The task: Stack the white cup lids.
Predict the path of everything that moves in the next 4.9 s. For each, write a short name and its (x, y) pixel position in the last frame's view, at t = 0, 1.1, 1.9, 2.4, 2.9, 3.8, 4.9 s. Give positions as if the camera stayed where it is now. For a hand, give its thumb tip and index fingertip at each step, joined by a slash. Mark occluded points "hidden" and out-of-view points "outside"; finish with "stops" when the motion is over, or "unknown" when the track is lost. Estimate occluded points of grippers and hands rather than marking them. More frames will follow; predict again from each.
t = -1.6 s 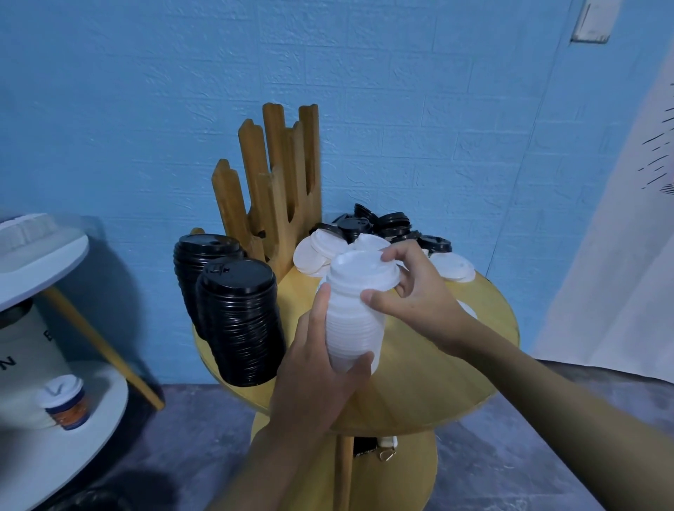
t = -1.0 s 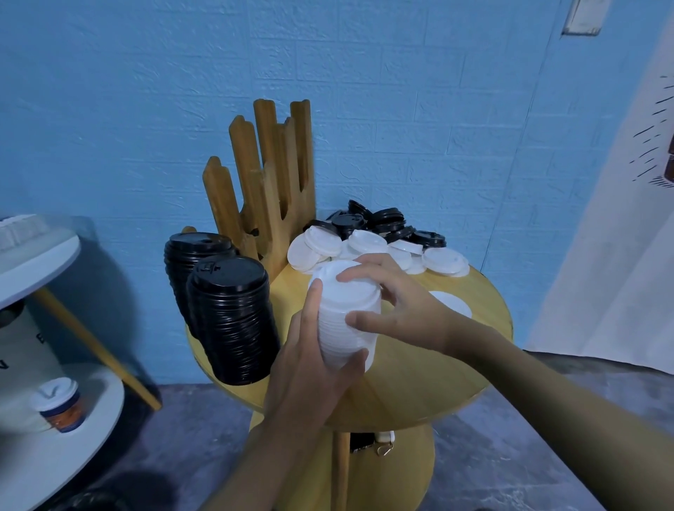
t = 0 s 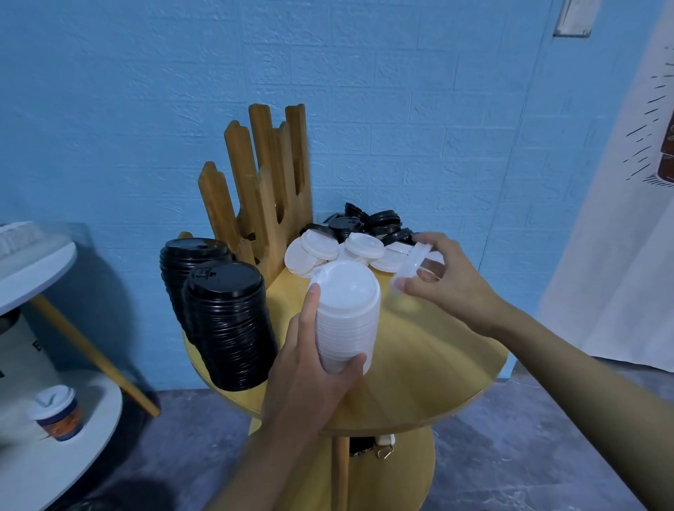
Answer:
stack of white cup lids: (347, 319) (347, 321) (293, 269) (284, 268) stops
white cup lid: (412, 267) (347, 284) hidden hidden hidden hidden hidden
white cup lid: (439, 260) (439, 260) (439, 260) (439, 260) (439, 259) (402, 289) (390, 287)
short stack of black cup lids: (423, 240) (423, 240) (423, 240) (423, 240) (423, 240) (423, 240) (437, 239)
left hand: (370, 359)/(320, 290) (373, 348)/(308, 280) (369, 363)/(351, 324) (370, 349)/(354, 319) (396, 322)/(384, 300) (396, 315)/(390, 275) (388, 307)/(382, 273)
right hand: (396, 282)/(412, 239) (340, 310)/(337, 272) (285, 274)/(293, 234) (283, 273)/(292, 223) (425, 271)/(449, 252) (392, 305)/(401, 276) (424, 243)/(440, 227)

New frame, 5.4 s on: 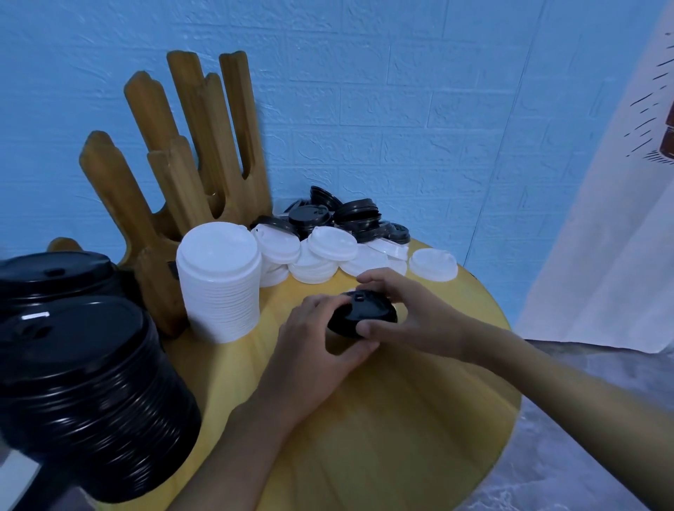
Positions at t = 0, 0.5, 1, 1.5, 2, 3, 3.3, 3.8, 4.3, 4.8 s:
short stack of black cup lids: (362, 313) (316, 343) (319, 338) (318, 339) (321, 356) (309, 398) (311, 403) (321, 422) (314, 434) (332, 433)
black cup lid: (357, 210) (357, 210) (355, 211) (356, 212) (358, 226) (296, 307) (311, 301) (377, 312) (359, 408) (337, 419)
black cup lid: hidden hidden hidden hidden (363, 253) (283, 327) (313, 359) stops
left hand: (377, 337)/(355, 290) (338, 365)/(319, 328) (347, 356)/(321, 322) (346, 356)/(321, 321) (345, 375)/(320, 340) (330, 423)/(307, 376) (333, 422)/(301, 353) (339, 436)/(311, 330) (350, 457)/(322, 337) (358, 464)/(338, 372)
right hand: (357, 329)/(354, 282) (368, 239)/(378, 215) (336, 223)/(354, 196) (352, 230)/(362, 211) (369, 251)/(374, 229) (323, 326)/(316, 323) (327, 329)/(343, 325) (374, 317)/(400, 319) (371, 383)/(368, 368) (340, 396)/(338, 366)

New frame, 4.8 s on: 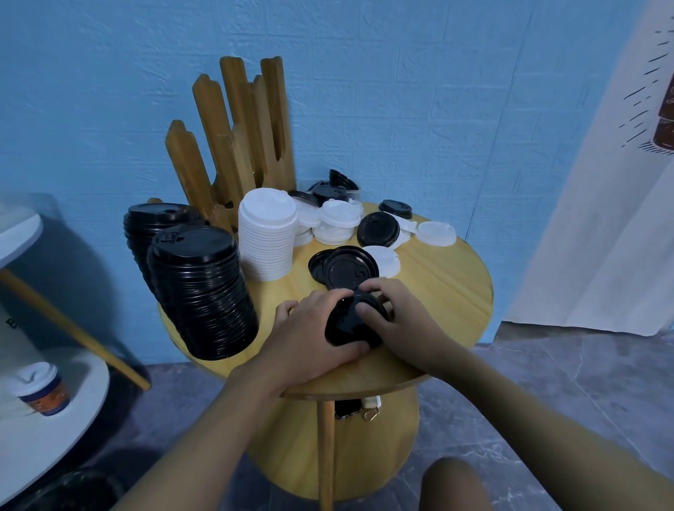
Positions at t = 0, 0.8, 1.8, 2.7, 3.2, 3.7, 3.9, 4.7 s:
short stack of black cup lids: (353, 323) (354, 319) (341, 318) (328, 314) (335, 308) (340, 306) (350, 302) (350, 288)
black cup lid: (351, 268) (361, 274) (341, 309) hidden hidden hidden hidden hidden
black cup lid: (321, 267) (321, 267) (321, 267) (365, 271) (379, 286) (370, 278) (359, 282) hidden
left hand: (370, 340)/(356, 290) (368, 333)/(344, 281) (354, 333)/(335, 295) (343, 325)/(316, 299) (350, 319)/(324, 297) (358, 318)/(324, 266) (366, 317)/(331, 258) (359, 298)/(342, 273)
right hand: (358, 305)/(356, 288) (385, 277)/(394, 269) (367, 289)/(359, 281) (390, 270)/(386, 273) (372, 294)/(378, 274) (366, 288)/(373, 272) (355, 301)/(354, 284) (377, 236)/(386, 214)

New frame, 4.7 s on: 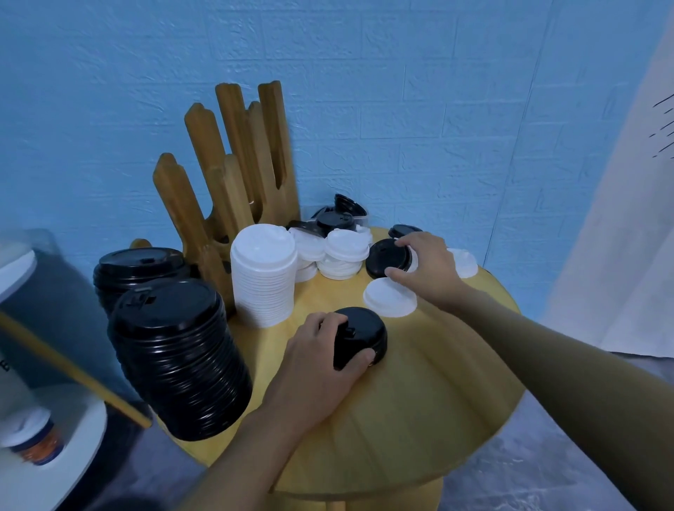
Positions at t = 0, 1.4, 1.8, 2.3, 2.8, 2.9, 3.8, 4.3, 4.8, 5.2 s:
short stack of black cup lids: (358, 336) (358, 333) (356, 332) (356, 337) (354, 324) (354, 322) (354, 320) (353, 325) (355, 318) (354, 318)
black cup lid: (388, 258) (387, 265) (384, 263) (357, 319) hidden hidden hidden hidden hidden hidden
black cup lid: (404, 230) (404, 230) (404, 230) (404, 230) (406, 232) (406, 233) (397, 220) (350, 307) (352, 309) hidden
left hand: (370, 349)/(348, 316) (369, 344)/(349, 311) (369, 342)/(338, 299) (370, 350)/(342, 296) (369, 339)/(339, 301) (368, 337)/(338, 299) (368, 337)/(339, 299) (370, 340)/(328, 281) (368, 338)/(339, 297) (368, 337)/(336, 294)
right hand: (388, 269)/(397, 244) (398, 282)/(379, 254) (387, 276)/(377, 254) (356, 330)/(340, 311) (406, 232)/(411, 226) (404, 230)/(413, 222) (390, 224)/(395, 215) (353, 321)/(338, 304) (345, 273)/(343, 264) (331, 219)/(339, 209)

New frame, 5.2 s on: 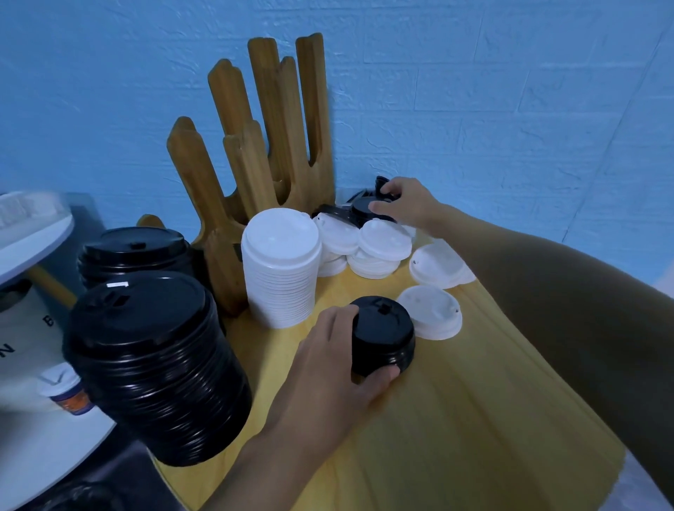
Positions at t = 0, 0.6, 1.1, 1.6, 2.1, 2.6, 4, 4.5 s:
short stack of black cup lids: (381, 336) (378, 333) (377, 342) (380, 336) (380, 333) (379, 332) (375, 331) (369, 326)
black cup lid: (372, 208) (383, 191) (382, 300) (380, 319) hidden hidden hidden hidden
black cup lid: (335, 213) (335, 213) (335, 213) (335, 213) (333, 212) (340, 195) (374, 312) hidden
left hand: (396, 362)/(362, 302) (393, 359)/(359, 297) (397, 362)/(340, 276) (395, 362)/(367, 301) (393, 359)/(357, 295) (392, 361)/(359, 296) (393, 359)/(372, 300) (388, 351)/(363, 295)
right hand: (367, 206)/(378, 194) (373, 195)/(383, 186) (382, 315)/(371, 292) (365, 302)/(361, 283) (337, 214)/(339, 208) (343, 190)/(344, 186) (380, 242)/(385, 233) (354, 219)/(372, 216)

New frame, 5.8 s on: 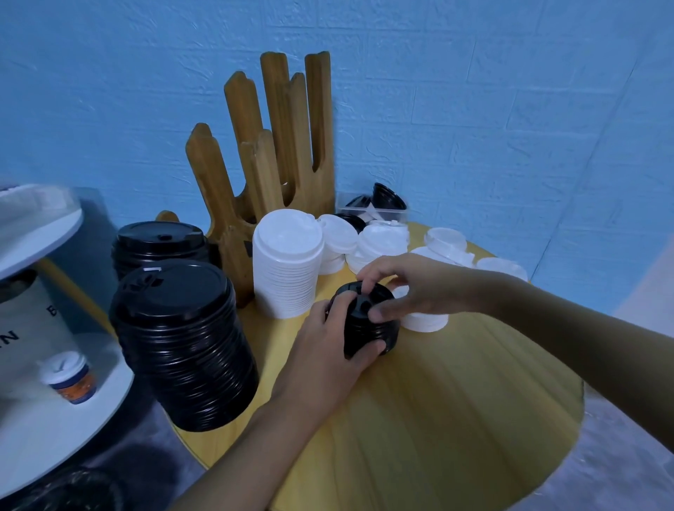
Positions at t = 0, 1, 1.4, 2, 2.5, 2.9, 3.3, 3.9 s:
short stack of black cup lids: (364, 325) (362, 311) (362, 311) (367, 317) (357, 341) (358, 342) (362, 342) (364, 336)
black cup lid: (351, 221) (346, 219) (367, 197) (394, 266) (386, 311) (377, 313) (380, 315) (387, 299)
left hand: (382, 339)/(362, 291) (384, 332)/(353, 282) (382, 331)/(353, 282) (384, 338)/(360, 290) (392, 367)/(341, 284) (386, 365)/(353, 291) (385, 362)/(358, 305) (383, 365)/(353, 291)
right hand: (365, 313)/(362, 298) (341, 212)/(358, 233) (381, 192)/(381, 185) (410, 271)/(396, 252) (368, 323)/(388, 301) (361, 335)/(378, 296) (365, 337)/(380, 290) (384, 307)/(395, 279)

